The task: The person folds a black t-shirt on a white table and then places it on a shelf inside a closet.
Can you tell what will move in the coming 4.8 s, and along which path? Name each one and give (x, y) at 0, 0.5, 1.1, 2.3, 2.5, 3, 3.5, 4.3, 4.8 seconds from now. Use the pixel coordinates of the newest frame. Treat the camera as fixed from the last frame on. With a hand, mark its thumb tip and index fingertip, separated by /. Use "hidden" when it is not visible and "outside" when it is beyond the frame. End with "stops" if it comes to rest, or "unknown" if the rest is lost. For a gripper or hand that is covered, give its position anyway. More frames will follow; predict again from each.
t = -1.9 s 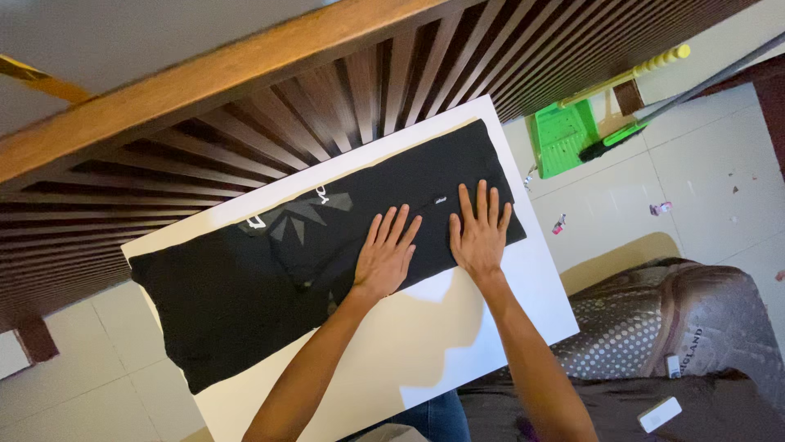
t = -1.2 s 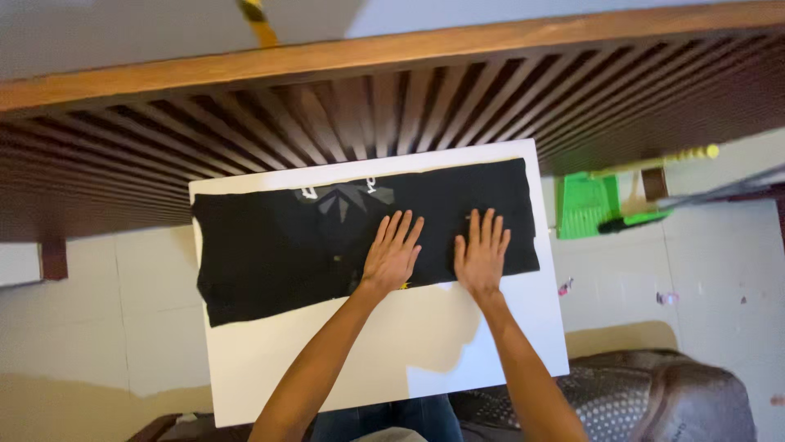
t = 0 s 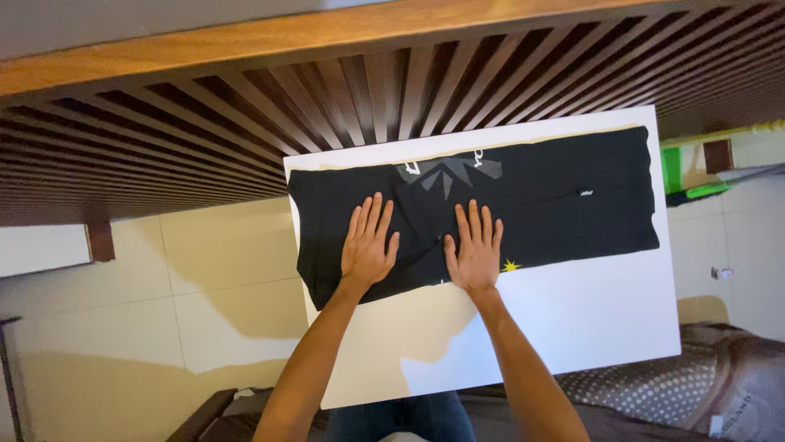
left hand: (396, 234)/(388, 201) (399, 233)/(390, 200) (345, 191)/(337, 162) (368, 231)/(368, 200) (369, 240)/(370, 204) (418, 237)/(426, 208) (439, 218)/(434, 211) (508, 240)/(519, 205) (522, 235)/(541, 208)
right hand: (449, 237)/(460, 207) (448, 237)/(462, 206) (412, 206)/(421, 197) (388, 188)/(400, 160) (393, 206)/(414, 176) (487, 224)/(477, 205) (500, 213)/(503, 209) (616, 205)/(632, 191) (634, 198)/(649, 197)

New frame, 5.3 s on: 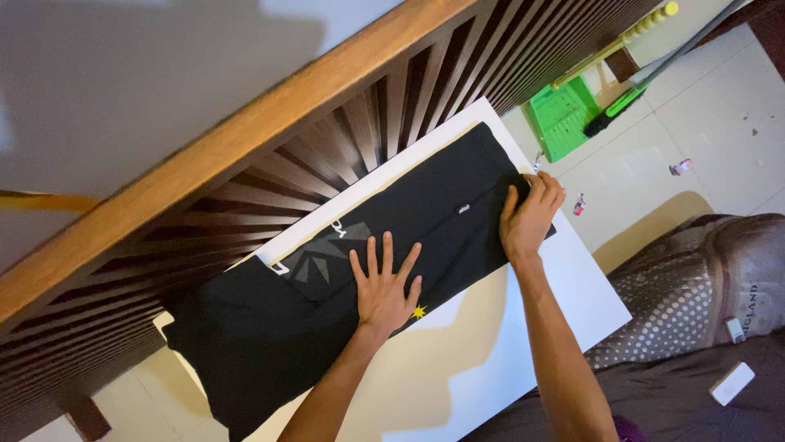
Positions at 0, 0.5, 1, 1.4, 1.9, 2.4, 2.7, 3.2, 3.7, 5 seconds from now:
black printed t-shirt: (361, 277) (362, 276) (366, 276) (364, 279) (358, 285) (360, 286) (363, 285) (359, 285) (333, 297) (331, 298)
left hand: (418, 277)/(417, 241) (413, 309)/(410, 268) (368, 334)/(357, 294) (328, 350)/(312, 309) (322, 356)/(307, 314) (323, 359)/(309, 318) (323, 355)/(309, 313) (316, 359)/(306, 320) (209, 318)/(189, 291) (200, 310)/(193, 291)
right hand: (512, 187)/(528, 174) (453, 243)/(474, 210) (404, 286)/(420, 254) (360, 298)/(384, 264) (359, 303)/(385, 269) (362, 305)/(383, 272) (363, 305)/(385, 271) (366, 304)/(385, 274) (280, 305)/(286, 284) (259, 277)/(267, 253)

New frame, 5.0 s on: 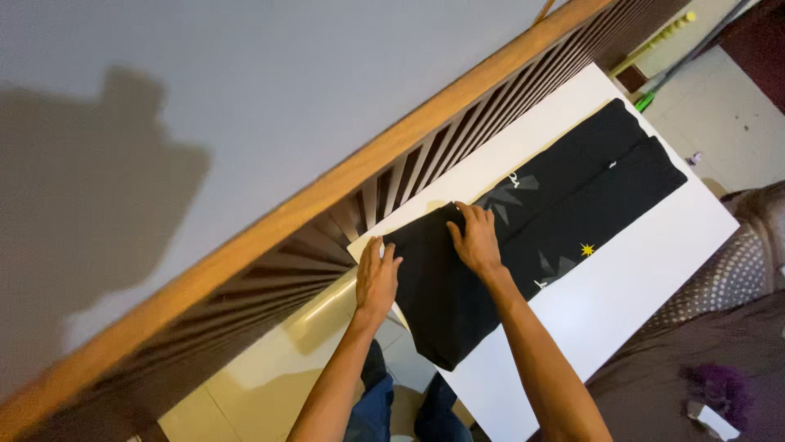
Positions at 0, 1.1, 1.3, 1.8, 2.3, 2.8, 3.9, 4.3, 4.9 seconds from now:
left hand: (400, 259)/(390, 244) (453, 316)/(451, 308) (461, 329)/(459, 321) (465, 301)/(462, 272) (462, 308)/(456, 269) (479, 289)/(481, 250) (517, 253)/(505, 216) stops
right hand: (452, 225)/(458, 204) (502, 266)/(497, 253) (508, 280)/(506, 267) (476, 277)/(478, 248) (459, 277)/(471, 244) (492, 268)/(517, 242) (539, 246)/(553, 215) stops

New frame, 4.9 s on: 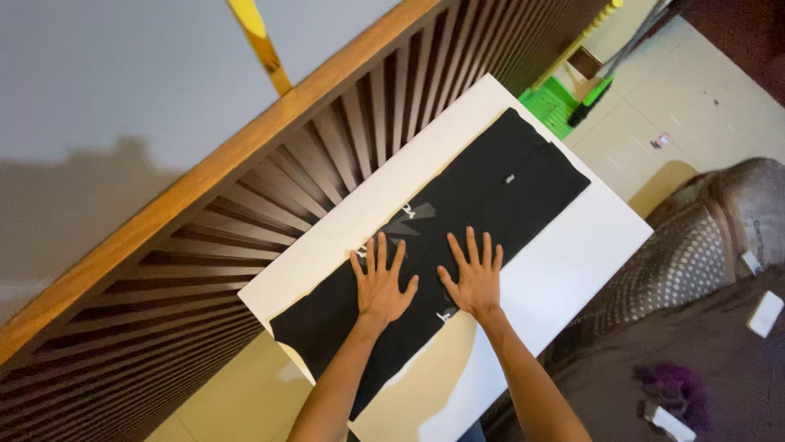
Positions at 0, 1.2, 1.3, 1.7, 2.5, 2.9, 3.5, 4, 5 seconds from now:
black printed t-shirt: (429, 255) (441, 249) (441, 247) (444, 243) (436, 256) (435, 264) (438, 260) (420, 268) (421, 269)
left hand: (414, 274)/(399, 238) (514, 152)/(530, 134) (518, 152)/(530, 138) (514, 151)/(525, 145) (485, 167)/(500, 161) (468, 185)/(485, 177) (460, 183)/(476, 173) (433, 195)/(455, 189) (465, 212)/(485, 187)
right hand: (440, 268)/(451, 235) (558, 182)/(570, 168) (557, 183)/(569, 170) (558, 184)/(568, 175) (557, 209)/(564, 197) (538, 234)/(546, 223) (528, 234)/(538, 227) (499, 251)/(509, 245) (474, 227)/(508, 215)

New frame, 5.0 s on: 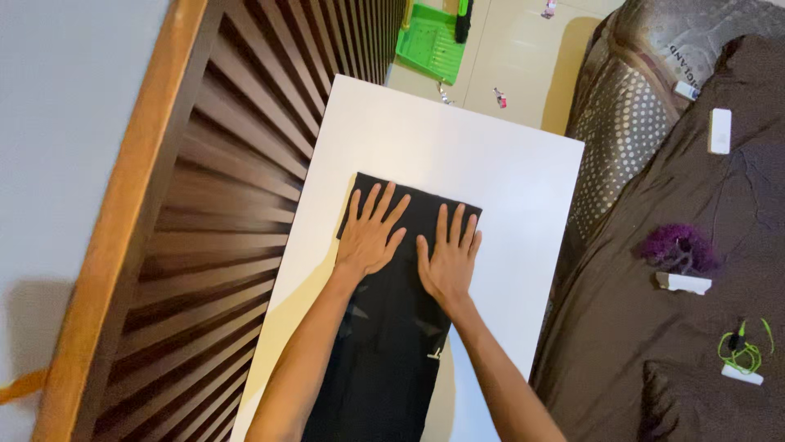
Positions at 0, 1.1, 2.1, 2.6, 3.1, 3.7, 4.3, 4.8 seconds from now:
black printed t-shirt: (392, 313) (419, 301) (422, 304) (419, 355) (409, 382) (410, 379) stops
left hand: (403, 228)/(407, 193) (428, 218)/(430, 182) (407, 193)/(407, 187) (402, 247)/(402, 237) (389, 300)/(391, 293) (381, 335)/(382, 330) (376, 361)/(375, 354) (411, 309)/(410, 274)
right hand: (420, 238)/(445, 206) (438, 224)/(461, 191) (490, 211)/(495, 202) (501, 255)/(507, 246) (487, 316)/(493, 309) (476, 347)/(481, 339) (463, 370)/(467, 362) (433, 318)/(457, 287)

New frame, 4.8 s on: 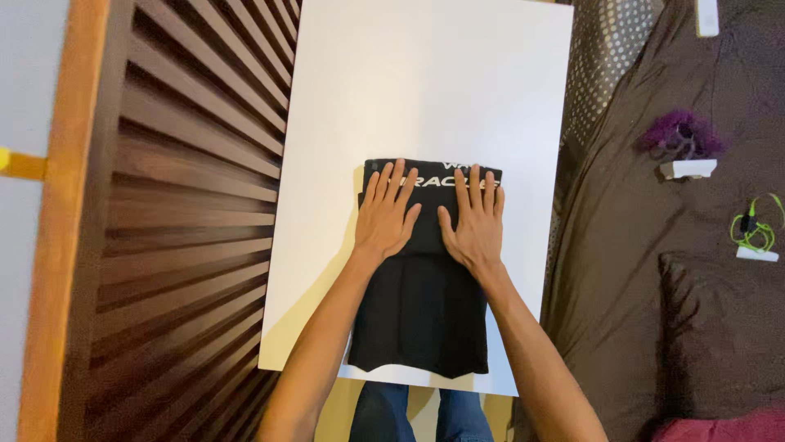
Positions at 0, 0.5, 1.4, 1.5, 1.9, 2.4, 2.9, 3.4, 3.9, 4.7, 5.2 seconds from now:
black printed t-shirt: (424, 266) (422, 262) (424, 278) (426, 283) (426, 311) (427, 336) (424, 342) (422, 345) (420, 333) stops
left hand: (418, 203)/(412, 166) (418, 202)/(410, 162) (378, 190)/(379, 180) (376, 204)/(377, 193) (368, 257)/(373, 247) (365, 332)/(374, 326) (368, 384)/(371, 376) (375, 383)/(369, 369) (410, 331)/(407, 296) (410, 330)/(412, 297) (418, 327)/(417, 294)
right hand: (442, 207)/(461, 171) (440, 206)/(458, 169) (486, 189)/(491, 180) (488, 202)/(493, 192) (499, 261)/(505, 252) (494, 339)/(499, 334) (479, 380)/(483, 379) (474, 388)/(473, 379) (441, 330)/(453, 289) (427, 330)/(439, 295) (423, 329)/(431, 296)

